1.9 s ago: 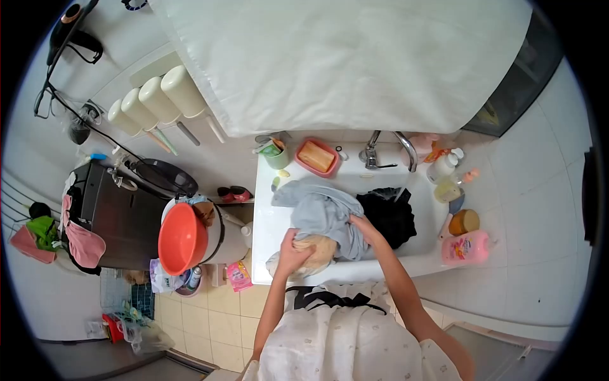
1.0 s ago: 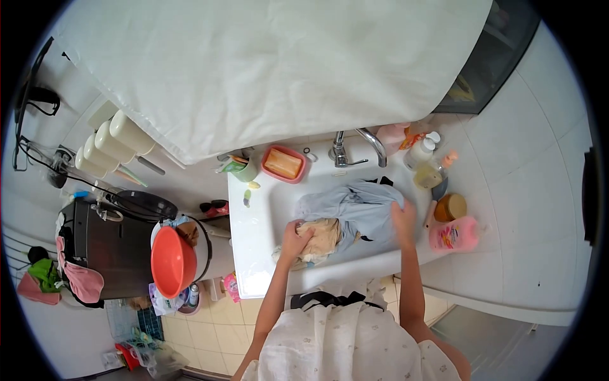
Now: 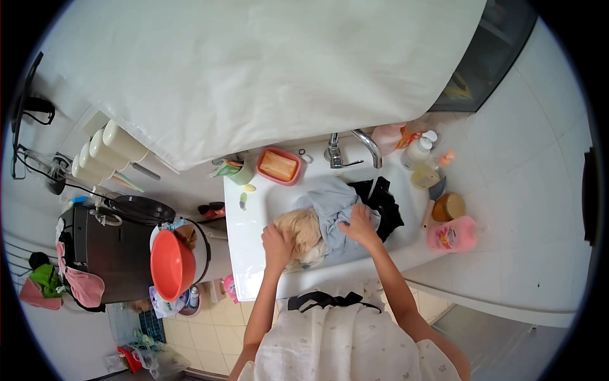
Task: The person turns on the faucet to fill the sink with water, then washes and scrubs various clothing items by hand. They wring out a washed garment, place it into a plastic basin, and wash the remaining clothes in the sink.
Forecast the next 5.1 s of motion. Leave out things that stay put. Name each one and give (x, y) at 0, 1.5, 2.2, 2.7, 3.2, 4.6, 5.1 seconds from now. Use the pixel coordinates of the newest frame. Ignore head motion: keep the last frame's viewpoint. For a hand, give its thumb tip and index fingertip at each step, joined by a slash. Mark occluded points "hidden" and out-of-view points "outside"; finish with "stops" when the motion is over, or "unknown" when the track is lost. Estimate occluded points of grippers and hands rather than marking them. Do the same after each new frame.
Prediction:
light blue garment: (338, 214) (341, 218) (341, 223) (344, 206) (346, 212) (352, 222) (352, 234)
beige garment: (298, 231) (290, 229) (295, 220) (297, 207) (298, 212) (310, 209) (309, 210)
cream white garment: (306, 255) (295, 257) (295, 257) (311, 231) (310, 241) (291, 250) (291, 250)
left hand: (288, 233)/(278, 228) (289, 285)/(297, 277) (306, 231)/(298, 213) (310, 225)/(303, 205) (303, 242)/(301, 223) (334, 230)/(315, 205) (333, 230)/(318, 211)
right hand: (343, 224)/(354, 210) (327, 228)/(330, 209) (329, 229)/(333, 209) (325, 219)/(329, 195) (332, 216)/(332, 206) (344, 221)/(354, 199) (349, 227)/(369, 206)

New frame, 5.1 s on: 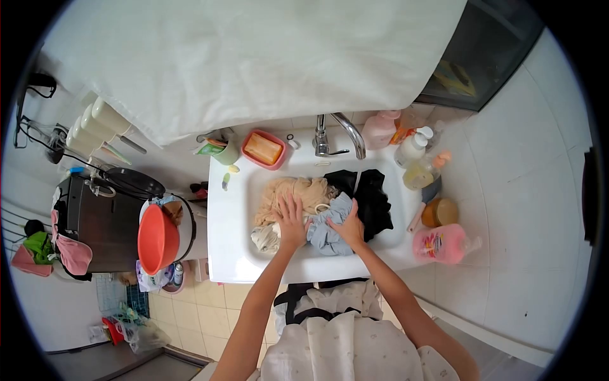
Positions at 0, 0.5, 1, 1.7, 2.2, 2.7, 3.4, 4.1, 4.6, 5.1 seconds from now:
cream white garment: (268, 236) (277, 233) (279, 231) (284, 230) (283, 232) (283, 231) (285, 234) (299, 225) (280, 234) (280, 234)
left hand: (313, 221)/(298, 199) (300, 247)/(297, 227) (294, 240)/(284, 218) (300, 250)/(290, 233) (297, 247)/(288, 234) (293, 245)/(286, 236) (298, 251)/(292, 238) (278, 244)/(276, 223) (295, 256)/(297, 250) (297, 255)/(297, 249)
right hand: (329, 220)/(354, 200) (338, 234)/(356, 215) (310, 228)/(320, 207) (340, 235)/(348, 227) (255, 300)/(239, 300) (277, 277)/(269, 278) (307, 245)/(297, 227) (316, 228)/(304, 208) (276, 311)/(278, 302) (281, 351)/(267, 338)

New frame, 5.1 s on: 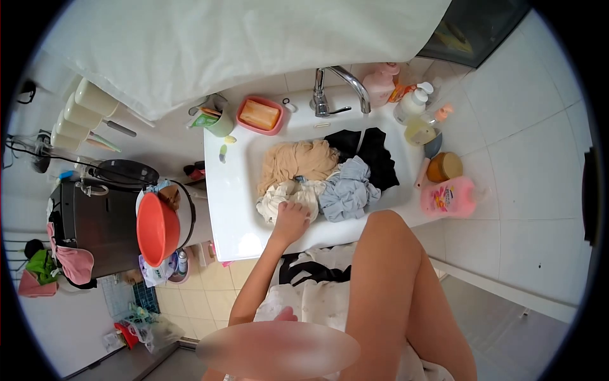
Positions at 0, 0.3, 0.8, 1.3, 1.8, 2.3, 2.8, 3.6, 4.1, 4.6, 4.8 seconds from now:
left hand: (307, 221)/(307, 213) (308, 221)/(308, 214) (309, 223)/(307, 214) (304, 210)/(300, 198) (309, 202)/(302, 180) (308, 200)/(303, 180) (308, 201)/(301, 185) (307, 202)/(302, 186) unknown
right hand: (321, 321)/(302, 309) (354, 320)/(324, 306) (403, 326)/(360, 323) (306, 228)/(302, 207) (307, 218)/(309, 184) (309, 207)/(307, 186) (326, 192)/(326, 189) (320, 206)/(321, 202) stops

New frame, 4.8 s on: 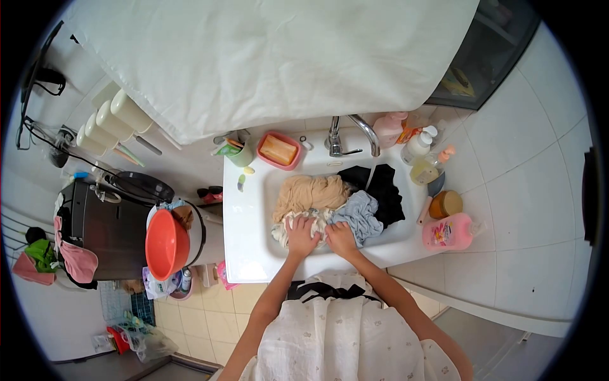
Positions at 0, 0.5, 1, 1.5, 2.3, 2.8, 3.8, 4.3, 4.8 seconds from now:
curved chrome faucet spout: (367, 130) (367, 131) (330, 136) (316, 131) (302, 127) (303, 127) (321, 137) (302, 132) (300, 131)
left hand: (317, 233)/(314, 218) (317, 232)/(313, 218) (317, 230)/(312, 217) (318, 231)/(313, 217) (318, 233)/(313, 217) (318, 233)/(313, 218) (285, 157)/(290, 158) (289, 194)/(292, 195) (297, 215)/(297, 215)
right hand: (329, 238)/(329, 233) (374, 159)/(382, 144) (317, 156)/(324, 155) (299, 150)/(306, 147) (284, 137)/(291, 135) (285, 140)/(292, 141) (310, 162)/(314, 160) (288, 148)/(292, 144) (308, 167)/(312, 156)

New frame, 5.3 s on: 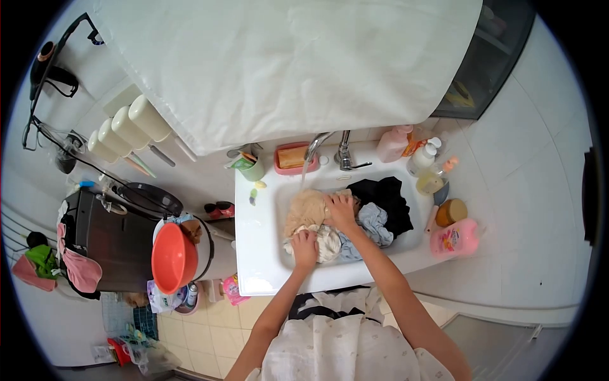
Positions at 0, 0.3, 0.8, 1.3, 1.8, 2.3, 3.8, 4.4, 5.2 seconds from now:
beige garment: (317, 209) (318, 215) (331, 235) (335, 222) (332, 214) (335, 216) (381, 198) (378, 218) (378, 218)
cream white garment: (317, 244) (317, 250) (310, 255) (318, 249) (318, 249) (318, 249) (324, 240) (322, 233) (407, 196)
left hand: (314, 241)/(315, 234) (313, 246)/(314, 239) (306, 254)/(308, 246) (325, 230)/(317, 212) unknown
right hand: (325, 216)/(325, 196) (332, 229)/(331, 222) (343, 253)/(342, 250) (337, 231)/(338, 223) (330, 210)/(334, 200) (332, 201)/(337, 194) (398, 194)/(407, 190) (330, 245)/(329, 212) (413, 192)/(432, 164)

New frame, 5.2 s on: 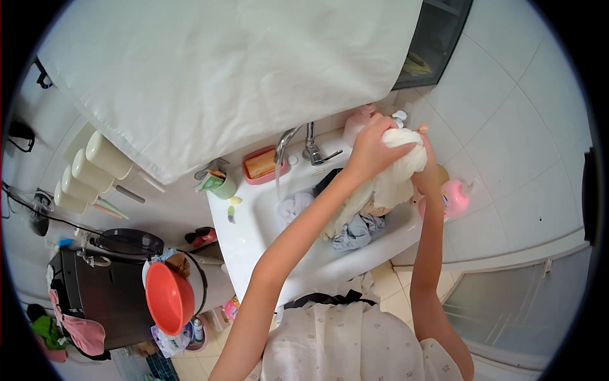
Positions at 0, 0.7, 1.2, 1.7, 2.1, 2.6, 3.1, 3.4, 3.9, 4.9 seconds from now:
cream white garment: (390, 171) (357, 185) (368, 183) stops
pale lavender garment: (296, 206) (296, 206) (295, 209) (292, 240) (280, 232) (301, 220) (304, 211) (299, 209) (309, 199) (314, 191)
left hand: (409, 147)/(394, 134) (328, 219)/(328, 201) (298, 228)/(296, 211) (288, 237)/(286, 235) (271, 225)/(276, 223) (282, 233)/(273, 219) (277, 217)/(274, 210) (259, 202)/(259, 197) (308, 211)/(299, 204) (295, 211)/(290, 198)
right hand: (394, 167)/(405, 136) (370, 179)/(373, 153) (307, 158)/(320, 144) (311, 185)/(315, 168) (301, 225)/(300, 215) (314, 202)/(312, 197) (309, 179)/(306, 174) (321, 162)/(321, 157) (297, 158)/(302, 156) (312, 161)/(313, 158)

